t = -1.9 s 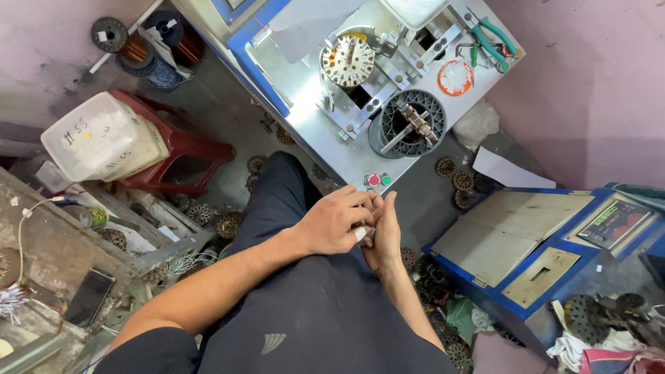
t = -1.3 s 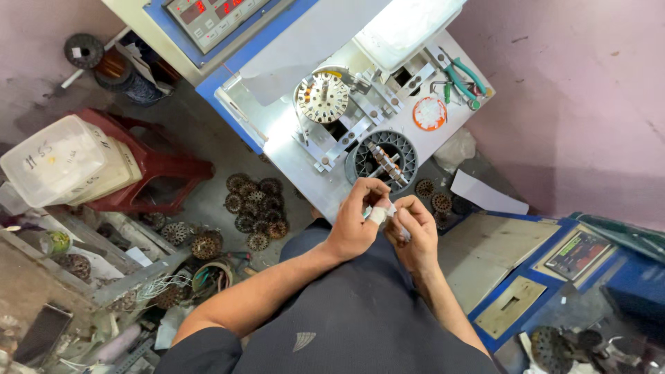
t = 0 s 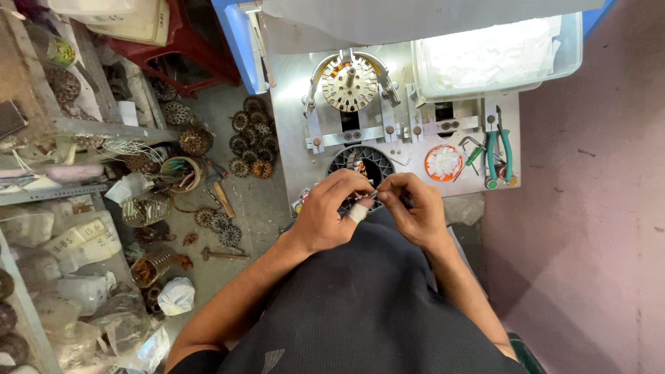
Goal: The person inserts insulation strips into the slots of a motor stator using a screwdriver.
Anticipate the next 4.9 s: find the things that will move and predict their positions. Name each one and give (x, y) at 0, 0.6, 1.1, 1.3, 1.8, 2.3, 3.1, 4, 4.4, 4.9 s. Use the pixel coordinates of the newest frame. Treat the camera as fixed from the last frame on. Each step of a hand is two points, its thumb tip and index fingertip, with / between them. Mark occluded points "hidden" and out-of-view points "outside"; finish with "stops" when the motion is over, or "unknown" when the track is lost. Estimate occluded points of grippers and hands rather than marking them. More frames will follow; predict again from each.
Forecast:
copper-wound motor stator with shaft: (356, 164) (356, 164) (341, 173) (342, 180) (342, 182) (344, 175) (343, 167) (343, 175) stops
white insulation strip: (374, 193) (350, 195) (353, 177) (350, 172) (353, 178) (356, 183) (348, 194) (350, 177) (352, 182) hidden
left hand: (363, 198)/(365, 191) (342, 201)/(343, 193) (350, 209)/(340, 153) (357, 215)/(349, 149) (351, 213)/(347, 155) (342, 192)/(336, 178) (337, 199)/(337, 191) (340, 187)/(341, 179) stops
right hand: (381, 193)/(384, 187) (355, 205)/(361, 201) (359, 185)/(359, 171) (355, 176)/(355, 165) (355, 184)/(353, 177) (358, 189)/(364, 181) (352, 209)/(356, 200) (354, 182)/(353, 175) (359, 188)/(362, 176) (356, 186)/(357, 178)

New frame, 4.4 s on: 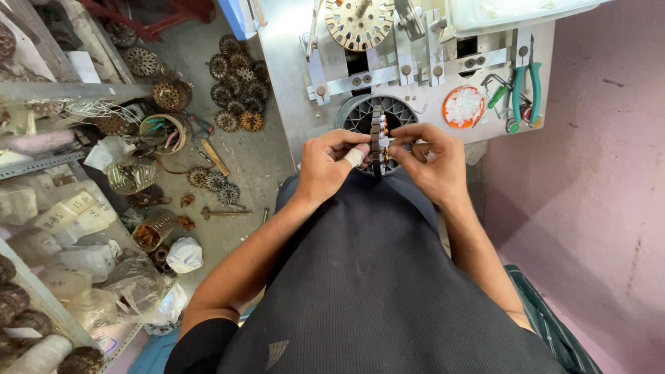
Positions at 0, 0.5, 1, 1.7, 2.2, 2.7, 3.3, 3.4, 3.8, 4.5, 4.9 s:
copper-wound motor stator with shaft: (378, 139) (377, 140) (377, 118) (377, 118) (377, 118) (382, 127) (379, 147) (380, 147) (385, 145) (385, 133) (384, 135)
white insulation strip: hidden hidden hidden (396, 162) (398, 152) (385, 155) (385, 126) hidden hidden hidden hidden
left hand: (365, 147)/(369, 138) (365, 146)/(368, 138) (394, 173)/(403, 162) (379, 160)/(388, 152) (383, 159)/(387, 152) (372, 168)/(380, 158) (392, 186)/(383, 111) (392, 186)/(384, 113) (393, 173)/(393, 113) (373, 145)/(374, 138) (374, 148)/(376, 138)
right hand: (392, 149)/(395, 134) (387, 146)/(388, 137) (450, 119)/(401, 122) (417, 147)/(406, 137) (404, 155)/(410, 149) (391, 161)/(394, 145) (389, 139)/(390, 131) (390, 142)/(390, 135) (393, 142)/(397, 138) (393, 148)/(397, 139) (416, 135)/(398, 127)

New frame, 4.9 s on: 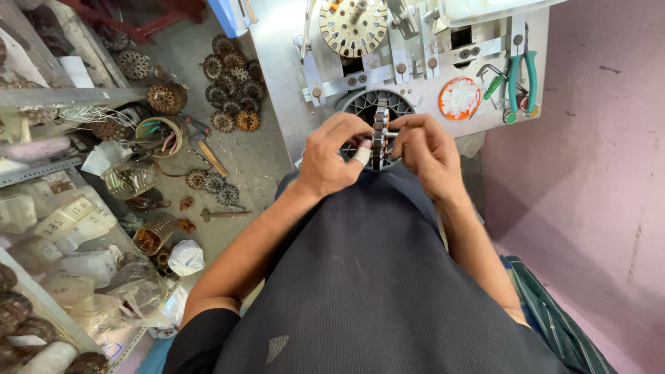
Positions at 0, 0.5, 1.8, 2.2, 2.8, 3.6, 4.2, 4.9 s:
copper-wound motor stator with shaft: (380, 130) (381, 112) (381, 112) (381, 112) (383, 132) (383, 128) (381, 131) (386, 119)
bunch of white insulation strips: hidden hidden hidden hidden hidden (420, 149) (415, 159) (409, 171)
white insulation strip: hidden hidden (394, 147) (392, 132) (388, 120) (389, 130) hidden hidden
left hand: (370, 144)/(372, 134) (398, 176)/(398, 166) (383, 154)/(387, 146) (386, 152)/(391, 130) (394, 161)/(388, 97) (374, 142)/(372, 126) (370, 137)/(372, 128) (401, 170)/(406, 157)
right hand: (412, 130)/(394, 122) (433, 136)/(389, 111) (397, 150)/(401, 145) (399, 139)/(402, 124) (395, 129)/(395, 121) (392, 138)/(397, 124) (395, 131)/(391, 126) (441, 119)/(387, 118)

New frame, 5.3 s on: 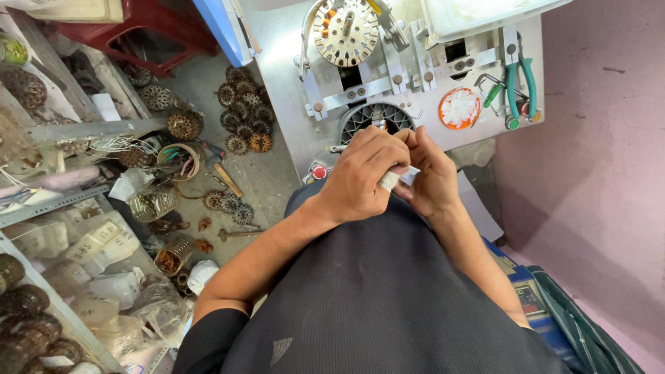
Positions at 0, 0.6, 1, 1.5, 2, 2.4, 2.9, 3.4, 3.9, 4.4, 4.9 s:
copper-wound motor stator with shaft: (379, 121) (379, 121) (379, 121) (380, 141) (378, 145) (377, 146) (378, 139) (379, 134) (380, 127) (380, 127) (381, 144)
white insulation strip: (409, 175) (397, 142) (388, 151) (390, 134) (382, 128) hidden hidden hidden hidden hidden hidden
white insulation strip: hidden hidden hidden hidden hidden hidden hidden hidden (393, 143) (381, 154) (387, 127)
left hand: (397, 166)/(399, 164) (387, 147)/(388, 140) (379, 155)/(380, 150) (391, 169)/(375, 110) (396, 181)/(379, 114) (385, 179)/(377, 114) (364, 147)/(366, 142) (398, 168)/(400, 151) (382, 150)/(384, 143) (373, 160)/(372, 156) (393, 182)/(379, 108)
right hand: (427, 127)/(393, 146) (406, 144)/(408, 140) (393, 153)/(397, 150) (395, 140)/(397, 127) (390, 143)/(389, 135) (387, 144)/(387, 133) (386, 145)/(389, 137) (433, 118)/(383, 127) (400, 149)/(404, 141) (386, 160)/(389, 150) (392, 131)/(393, 121)

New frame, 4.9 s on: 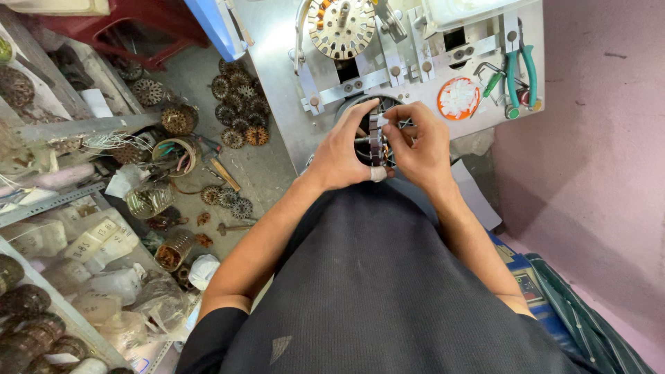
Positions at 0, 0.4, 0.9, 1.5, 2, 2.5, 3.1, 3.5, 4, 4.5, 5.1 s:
copper-wound motor stator with shaft: (377, 138) (372, 140) (375, 133) (371, 137) (374, 119) (374, 119) (374, 142) (377, 141) (376, 129) (376, 133) (377, 125)
white insulation strip: (382, 121) (381, 129) (380, 138) hidden hidden hidden hidden hidden hidden hidden hidden
white insulation strip: hidden hidden hidden hidden (395, 150) (389, 146) (380, 122) (382, 129) (383, 138) hidden hidden
left hand: (390, 177)/(374, 101) (389, 171)/(372, 107) (361, 141)/(362, 129) (362, 144)/(362, 131) (386, 150)/(384, 143) (378, 153)/(378, 148) (392, 172)/(369, 96) (387, 171)/(372, 108) (376, 158)/(366, 117) (365, 144)/(366, 137) (395, 166)/(399, 149)
right hand: (388, 125)/(389, 114) (383, 140)/(380, 131) (390, 140)/(392, 129) (387, 133)/(383, 123) (422, 130)/(395, 119) (395, 149)/(398, 146) (387, 126)/(388, 117) (389, 136)/(388, 129) (391, 148)/(393, 129) (386, 142)/(388, 134) (440, 110)/(397, 119)

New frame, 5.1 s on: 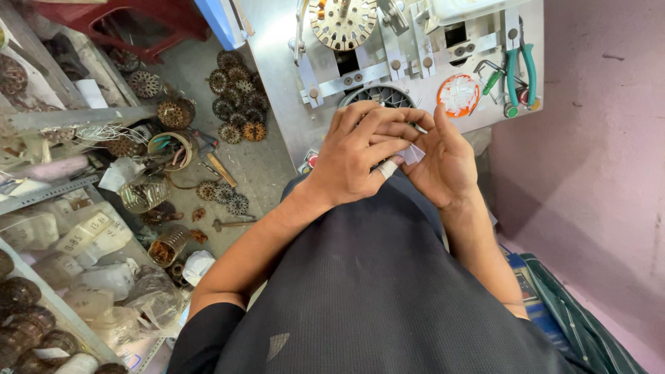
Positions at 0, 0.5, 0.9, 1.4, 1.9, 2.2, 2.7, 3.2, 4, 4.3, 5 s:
copper-wound motor stator with shaft: (381, 119) (383, 110) (383, 110) (383, 110) (380, 133) (380, 134) (381, 128) (380, 132) (383, 112) stops
white insulation strip: hidden (396, 137) (395, 141) (385, 146) (384, 122) (385, 125) (386, 129) hidden hidden hidden hidden
left hand: (398, 162)/(402, 143) (387, 139)/(390, 127) (388, 147)/(389, 138) (378, 154)/(377, 148) (390, 168)/(382, 95) (390, 171)/(383, 95) (368, 135)/(372, 126) (369, 137)/(372, 127) (376, 135)/(382, 125) (380, 142)/(386, 130) (383, 153)/(387, 139)
right hand: (445, 105)/(401, 114) (395, 149)/(401, 140) (402, 145)/(406, 140) (389, 149)/(392, 136) (392, 126)/(392, 118) (392, 128)/(392, 121) (394, 134)/(398, 126) (393, 133)/(391, 129) (392, 148)/(400, 136) (400, 144)/(407, 140) (396, 149)/(398, 133)

